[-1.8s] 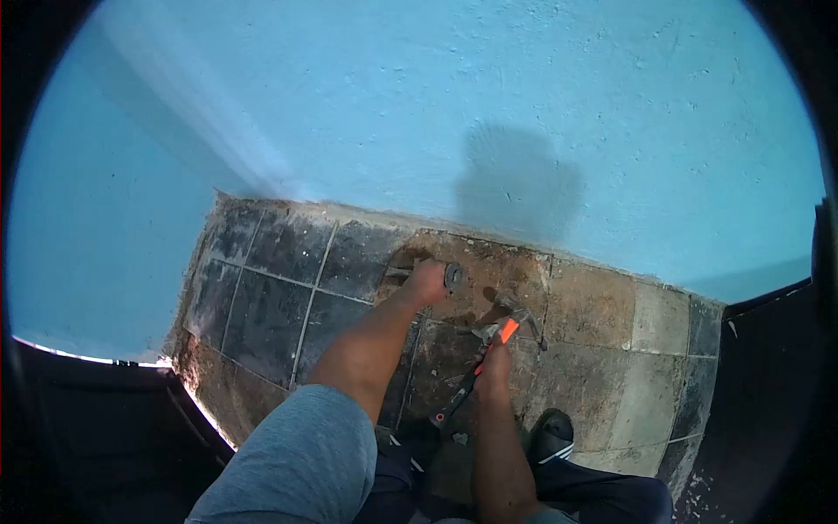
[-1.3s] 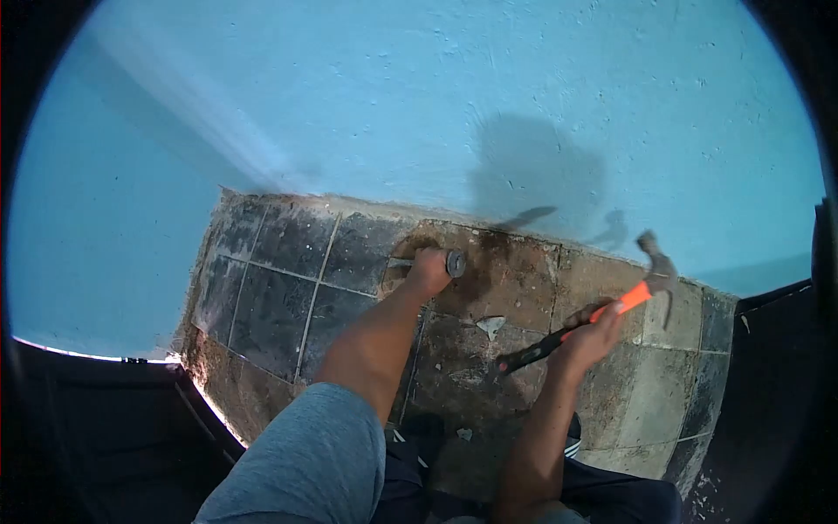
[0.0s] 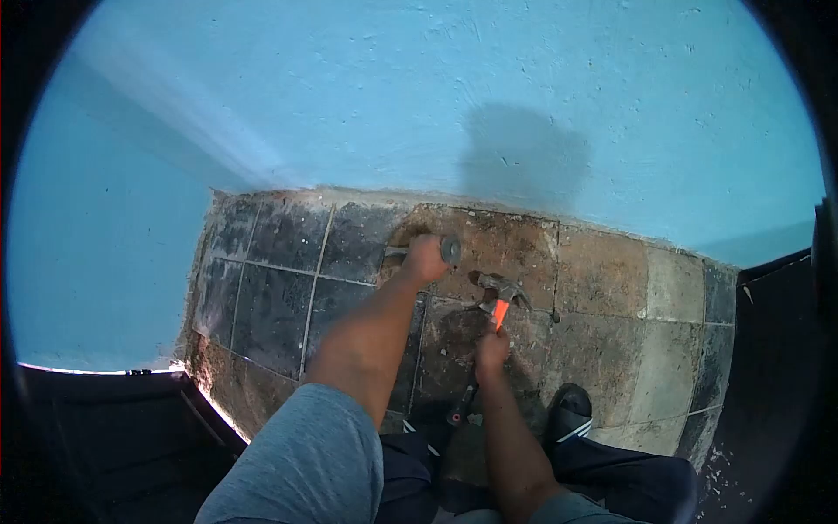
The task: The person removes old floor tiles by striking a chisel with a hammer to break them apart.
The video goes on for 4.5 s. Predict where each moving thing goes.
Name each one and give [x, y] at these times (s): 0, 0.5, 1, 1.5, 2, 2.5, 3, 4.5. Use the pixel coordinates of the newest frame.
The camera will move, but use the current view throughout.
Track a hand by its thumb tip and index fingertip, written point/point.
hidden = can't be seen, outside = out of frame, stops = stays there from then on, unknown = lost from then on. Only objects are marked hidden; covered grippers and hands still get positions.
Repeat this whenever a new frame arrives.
claw hammer with orange and black handle: [490, 337] [489, 336] [556, 295] [484, 323] [561, 311] [504, 326] [508, 317] [612, 293]
left hand: [448, 260]/[442, 254] [456, 264]/[455, 251] [459, 256]/[455, 247] [456, 261]/[455, 252] [462, 256]/[458, 247] [458, 272]/[454, 267] [450, 254]/[441, 251] [450, 261]/[444, 259]
right hand: [494, 318]/[483, 330] [491, 318]/[482, 332] [577, 272]/[557, 282] [485, 309]/[476, 319] [580, 308]/[558, 306] [507, 304]/[497, 316] [518, 293]/[504, 306] [639, 277]/[614, 279]

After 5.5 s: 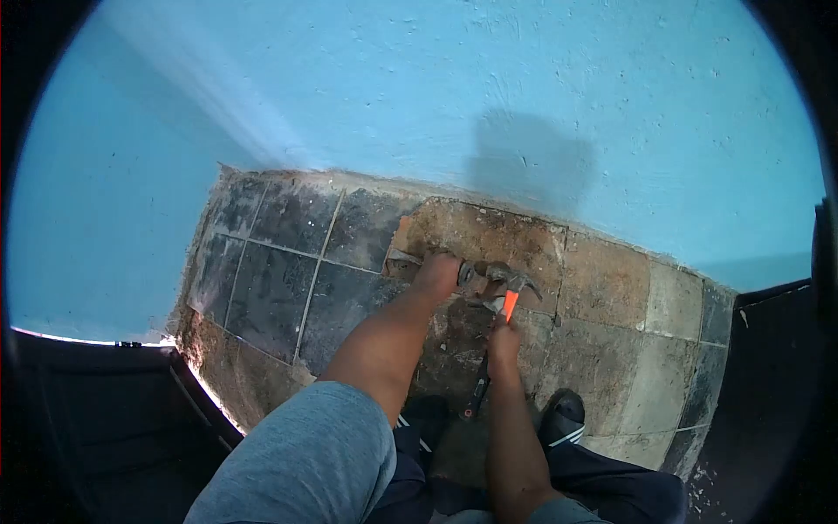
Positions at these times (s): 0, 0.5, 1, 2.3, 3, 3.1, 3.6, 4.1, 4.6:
claw hammer with orange and black handle: [498, 331] [541, 324] [541, 324] [485, 332] [500, 324] [500, 325] [508, 319] [534, 328] [543, 324]
metal chisel with round hand guard: [433, 265] [434, 259] [434, 259] [422, 257] [418, 263] [390, 238] [448, 273] [467, 235] [465, 222]
large broken dark floor tile: [364, 231] [364, 231] [364, 231] [364, 231] [356, 224] [339, 203] [362, 232] stops
left hand: [452, 280]/[457, 272] [456, 269]/[458, 262] [455, 274]/[453, 264] [441, 273]/[443, 264] [437, 280]/[439, 266] [417, 263]/[413, 257] [469, 294]/[462, 278] [485, 258]/[490, 248] [480, 246]/[479, 238]
right hand: [505, 311]/[494, 321] [561, 313]/[542, 312] [564, 303]/[545, 309] [489, 308]/[477, 323] [506, 302]/[493, 318] [506, 301]/[492, 318] [517, 297]/[504, 314] [544, 301]/[533, 315] [558, 301]/[545, 314]

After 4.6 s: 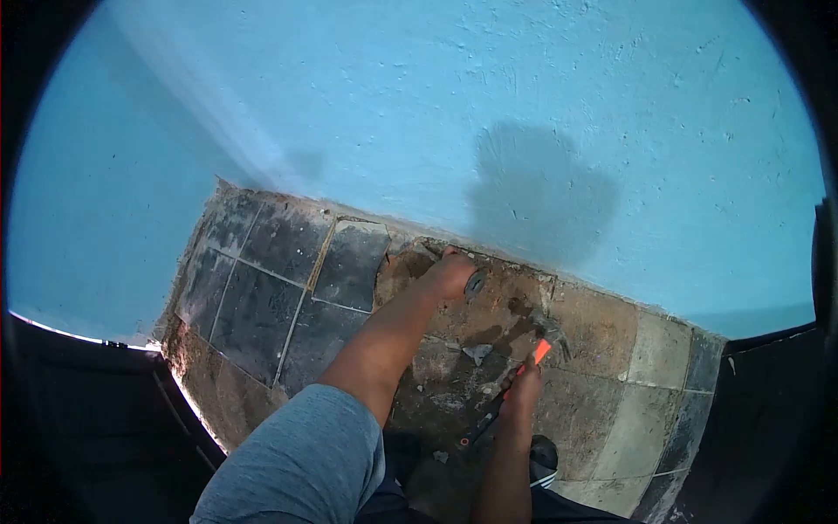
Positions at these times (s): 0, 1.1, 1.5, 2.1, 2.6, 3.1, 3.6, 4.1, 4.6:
claw hammer with orange and black handle: [521, 375] [475, 361] [489, 363] [526, 373] [524, 382] [517, 389] stops
metal chisel with round hand guard: [452, 266] [444, 270] [424, 275] [458, 291] [455, 332] stops
large broken dark floor tile: [351, 265] [351, 265] [351, 265] [351, 265] [351, 265] [347, 266] [297, 352] outside outside
left hand: [465, 292]/[464, 284] [459, 293]/[463, 282] [439, 295]/[433, 285] [483, 283]/[476, 290] [409, 291]/[402, 288] [334, 293]/[339, 299] [269, 373]/[281, 374] outside outside
right hand: [538, 354]/[523, 366] [483, 338]/[469, 349] [497, 342]/[484, 353] [533, 350]/[528, 359] [553, 338]/[554, 337] [526, 325]/[528, 324] [456, 313]/[457, 315] [369, 306]/[376, 303] [364, 341]/[367, 335]

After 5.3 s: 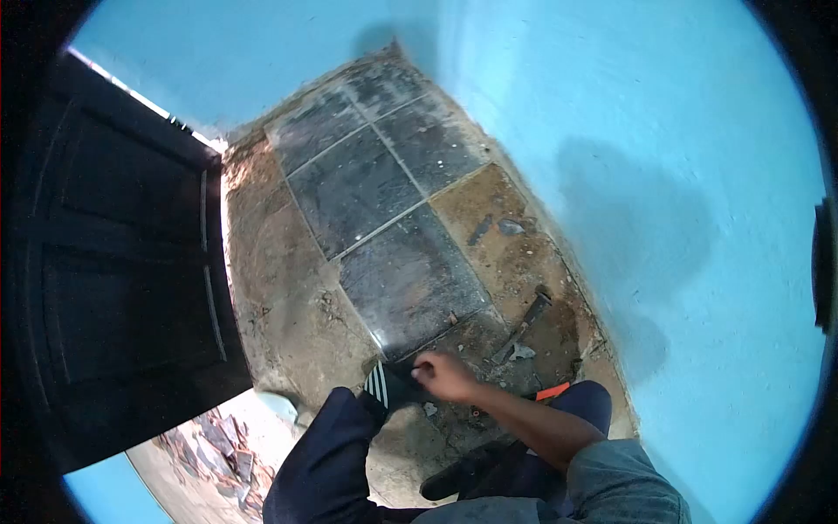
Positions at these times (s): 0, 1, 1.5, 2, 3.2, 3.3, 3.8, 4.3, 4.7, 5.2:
metal chisel with round hand guard: [524, 325] [524, 325] [524, 325] [524, 325] [524, 325] [524, 325] [531, 328] [554, 311] [555, 256] [544, 257]
steel trowel with pale handle: [279, 407] [523, 273] [510, 278] [509, 273] [453, 289] [428, 289] [411, 262] stops
small rounded triangular tile shard: [511, 227] [511, 227] [509, 228] [480, 224] [473, 222] stops
left hand: [325, 430]/[323, 434] outside outside/[484, 502] outside/[467, 493] [523, 497]/[529, 456] [530, 477]/[539, 442] [537, 333]/[526, 322] [564, 330]/[563, 309] [549, 286]/[563, 267] [540, 278]/[554, 268]
right hand: [415, 373]/[418, 367] [542, 283]/[525, 291] [522, 297]/[512, 304] [518, 299]/[529, 287] [451, 317]/[451, 316] [435, 321]/[442, 315] [563, 374]/[575, 384] [543, 387]/[548, 396] [543, 385]/[543, 384] [568, 394]/[563, 397]

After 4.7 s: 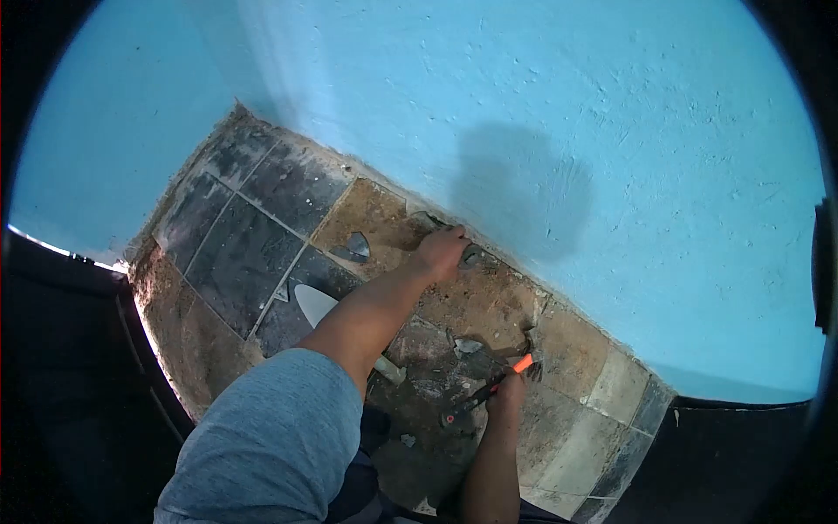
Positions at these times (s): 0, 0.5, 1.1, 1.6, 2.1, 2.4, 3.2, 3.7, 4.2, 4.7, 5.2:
claw hammer with orange and black handle: [504, 377] [521, 380] [431, 354] [446, 344] [479, 343] [449, 343] [490, 352] [458, 349] [467, 338] [452, 333] [471, 358]
metal chisel with round hand guard: [450, 238] [439, 245] [437, 237] [435, 235] [439, 236] [435, 244] stops
left hand: [457, 271]/[463, 245] [444, 267]/[455, 250] [444, 257]/[457, 238] [443, 253]/[455, 238] [450, 256]/[458, 242] [443, 267]/[454, 249] [442, 258]/[456, 244] [432, 265]/[453, 254] [442, 254]/[453, 246] [444, 254]/[452, 248] [442, 262]/[453, 251]
right hand: [506, 367]/[507, 366] [532, 365]/[529, 371] [425, 335]/[434, 334] [448, 320]/[455, 323] [496, 332]/[491, 330] [454, 324]/[456, 323] [509, 337]/[501, 336] [467, 333]/[456, 339] [477, 321]/[464, 328] [456, 319]/[446, 327] [477, 332]/[466, 335]

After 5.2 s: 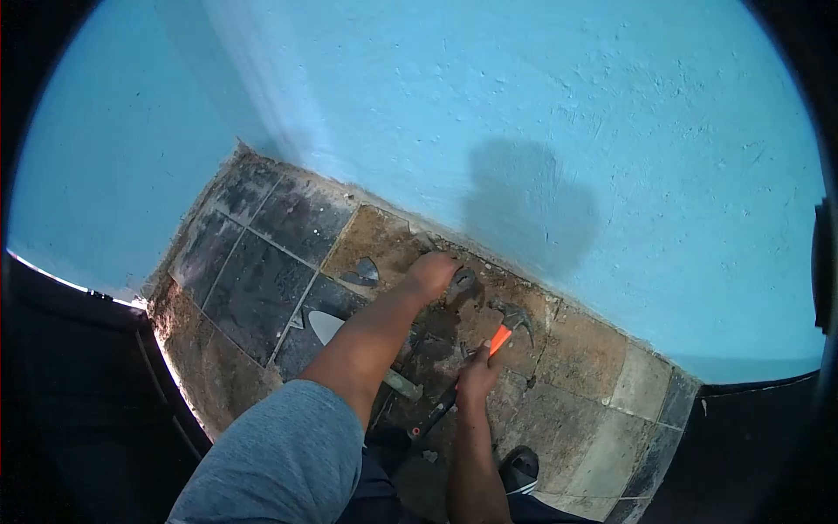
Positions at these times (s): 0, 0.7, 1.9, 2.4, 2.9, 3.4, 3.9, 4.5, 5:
claw hammer with orange and black handle: [479, 367] [445, 369] [524, 362] [482, 362] [497, 364] [507, 355] [490, 355] [487, 360] [539, 376]
metal chisel with round hand guard: [444, 265] [442, 250] [442, 259] [447, 264] [448, 262] [456, 257] [452, 259] [448, 270] [470, 281]
left hand: [448, 278]/[457, 266] [443, 261]/[450, 255] [448, 273]/[455, 267] [448, 274]/[455, 271] [448, 276]/[458, 267] [457, 273]/[472, 259] [458, 273]/[463, 267] [447, 278]/[453, 270] [474, 300]/[465, 297]
right hand: [487, 343]/[477, 347] [453, 344]/[445, 353] [545, 347]/[528, 351] [499, 340]/[484, 349] [516, 348]/[501, 352] [523, 338]/[507, 344] [506, 333]/[491, 344] [496, 338]/[484, 350] [545, 353]/[540, 359]

